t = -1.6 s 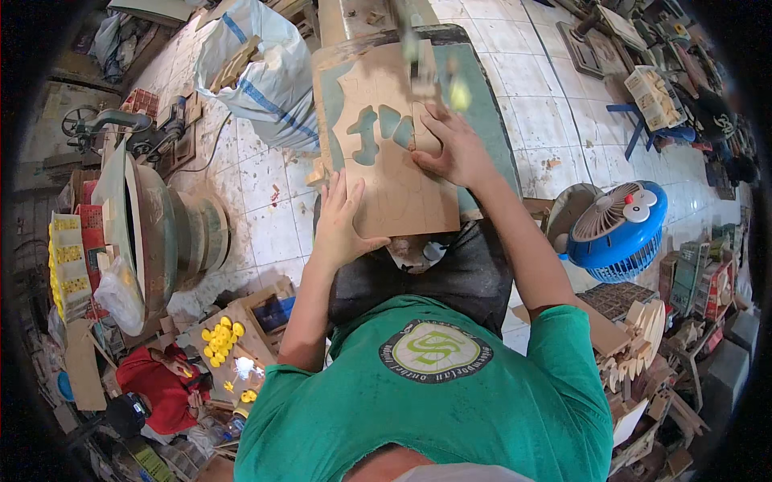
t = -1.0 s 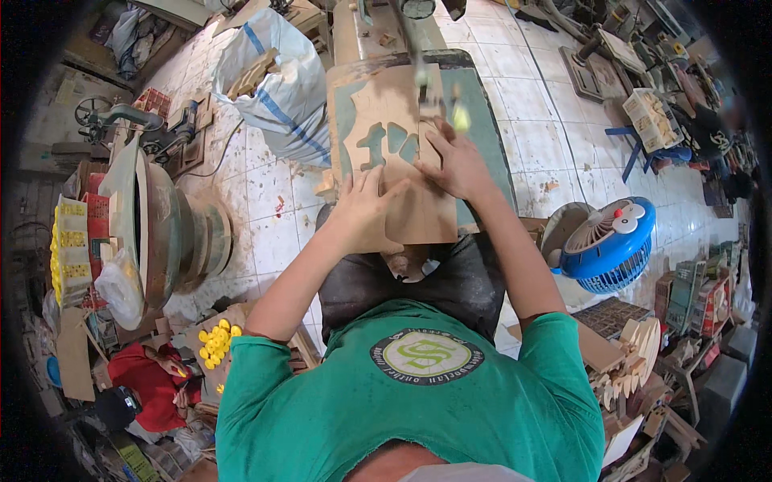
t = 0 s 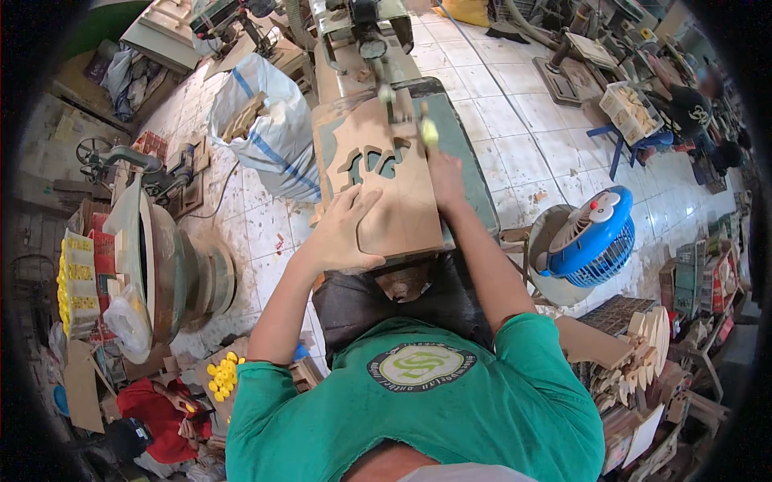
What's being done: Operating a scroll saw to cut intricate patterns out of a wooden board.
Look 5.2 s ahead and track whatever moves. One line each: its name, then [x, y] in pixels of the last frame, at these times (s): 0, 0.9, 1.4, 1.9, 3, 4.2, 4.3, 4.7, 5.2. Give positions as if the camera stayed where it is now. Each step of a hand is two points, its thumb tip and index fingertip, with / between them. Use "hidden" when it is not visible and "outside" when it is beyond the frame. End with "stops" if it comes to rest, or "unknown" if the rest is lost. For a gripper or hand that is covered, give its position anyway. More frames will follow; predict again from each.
wooden board with cut-out patterns: [381, 181] [380, 191] [377, 190] [373, 180] [322, 149] [357, 188] [365, 191] [376, 183] [376, 180]
small wooden cut-out piece: hidden [499, 206] [525, 242] [513, 272] [605, 377] hidden hidden hidden hidden
left hand: [376, 263]/[378, 192] [384, 262]/[382, 205] [380, 257]/[378, 202] [368, 246]/[367, 192] [287, 179]/[286, 181] [336, 211]/[309, 201] [365, 211]/[326, 192] [441, 207]/[396, 171] [404, 235]/[401, 191]
right hand: [420, 164]/[429, 155] [503, 210]/[500, 184] [519, 253]/[534, 227] [519, 278]/[525, 261] [604, 378]/[606, 379] [557, 381]/[552, 385] [529, 373]/[525, 374] [508, 332]/[506, 332] [466, 245]/[466, 230]

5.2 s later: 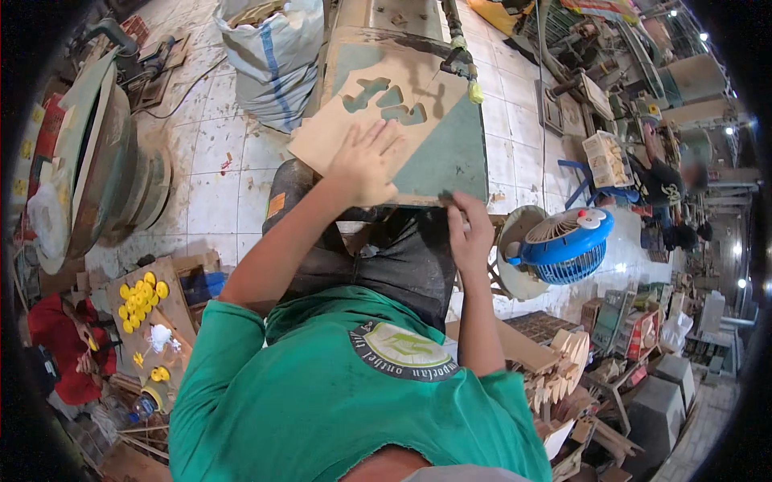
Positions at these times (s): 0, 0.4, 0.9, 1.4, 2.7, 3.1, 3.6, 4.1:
wooden board with cut-out patterns: [381, 117] [382, 114] [377, 114] [378, 108] [397, 103] stops
left hand: [387, 182]/[402, 137] [363, 178]/[389, 153] [336, 138]/[323, 109] [344, 130]/[327, 98] [353, 105]/[344, 74] [352, 106]/[341, 76] [353, 110]/[340, 78] [351, 112]/[337, 82]
right hand: [452, 211]/[456, 197] [417, 150]/[443, 126] [422, 151]/[435, 135] [426, 151]/[435, 137] [427, 151]/[434, 141] [427, 151]/[434, 141] [412, 151]/[434, 122] [399, 152]/[428, 116]

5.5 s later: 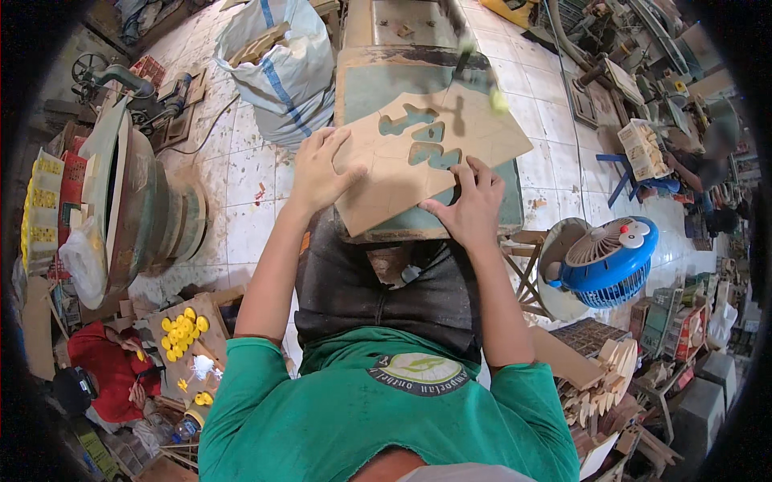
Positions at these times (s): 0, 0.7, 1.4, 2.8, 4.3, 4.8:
wooden board with cut-out patterns: [419, 149] [419, 149] [442, 153] [445, 225] [395, 194] [420, 201]
left hand: [360, 170]/[345, 132] [366, 165]/[352, 128] [399, 159]/[392, 122] [369, 281]/[366, 245] [299, 196]/[300, 188] [343, 250]/[335, 251]
right hand: [424, 203]/[456, 168] [426, 204]/[459, 172] [449, 207]/[485, 183] [443, 301]/[452, 282] [435, 227]/[462, 197] [445, 204]/[476, 170]

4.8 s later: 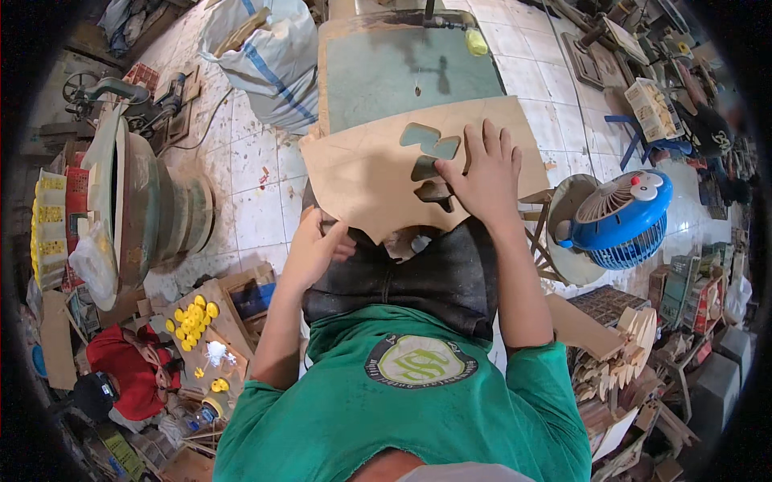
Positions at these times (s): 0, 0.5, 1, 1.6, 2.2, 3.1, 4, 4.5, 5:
wooden board with cut-out patterns: [416, 164] [425, 164] [446, 147] [450, 133] [449, 130] [448, 128] [451, 127] [446, 132] [439, 135]
left hand: [340, 220]/[333, 222] [361, 236]/[363, 169] [412, 235]/[400, 161] [426, 223]/[410, 152] [428, 220]/[410, 149] [430, 219]/[410, 148] [423, 214]/[405, 146] [410, 216]/[396, 144] [383, 211]/[382, 137]
right hand: [442, 164]/[472, 127] [440, 150]/[453, 109] [438, 116]/[443, 79] [438, 102]/[435, 71] [437, 98]/[433, 70] [433, 100]/[430, 71] [435, 97]/[433, 69] [434, 99]/[437, 74] [435, 100]/[442, 75]

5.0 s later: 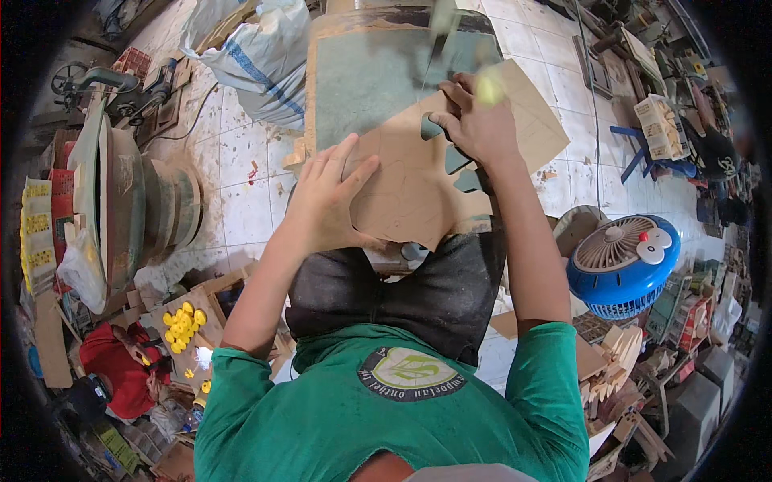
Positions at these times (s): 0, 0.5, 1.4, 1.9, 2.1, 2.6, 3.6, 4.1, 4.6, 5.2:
wooden board with cut-out patterns: [438, 157] [434, 158] [427, 157] [416, 160] [414, 158] [410, 156] [391, 153] [385, 149] [382, 144] [381, 138]
left hand: [372, 237]/[374, 159] [349, 228]/[369, 150] [378, 231]/[347, 168] [343, 211]/[331, 144] [334, 204]/[327, 138] [391, 226]/[347, 164] [338, 201]/[325, 133] [425, 289]/[388, 213] [406, 269]/[379, 205] [399, 266]/[373, 200]
right hand: [436, 114]/[447, 85] [435, 115]/[450, 88] [442, 120]/[454, 98] [439, 122]/[453, 100] [436, 123]/[455, 100] [445, 145]/[452, 112] [428, 145]/[441, 123] [422, 146]/[437, 127] [416, 141]/[434, 133] [415, 136]/[432, 126]

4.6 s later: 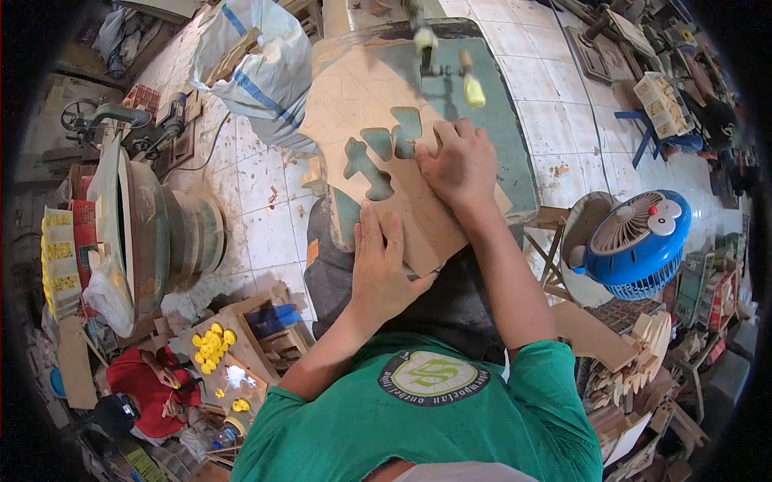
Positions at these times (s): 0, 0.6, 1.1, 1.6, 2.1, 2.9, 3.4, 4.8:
wooden board with cut-out patterns: [392, 155] [390, 150] [388, 146] [389, 145] [388, 141] [389, 137] [387, 135] [387, 127]
left hand: [427, 274]/[395, 212] [420, 271]/[389, 209] [417, 269]/[386, 203] [420, 263]/[389, 200] [418, 262]/[388, 197] [417, 257]/[389, 190] [414, 252]/[387, 188] [372, 228]/[348, 166]
right hand: [424, 149]/[439, 140] [422, 145]/[437, 133] [419, 142]/[437, 133] [420, 140]/[437, 129] [421, 137]/[436, 126] [420, 132]/[436, 121] [428, 128]/[436, 113] [428, 145]/[438, 101]

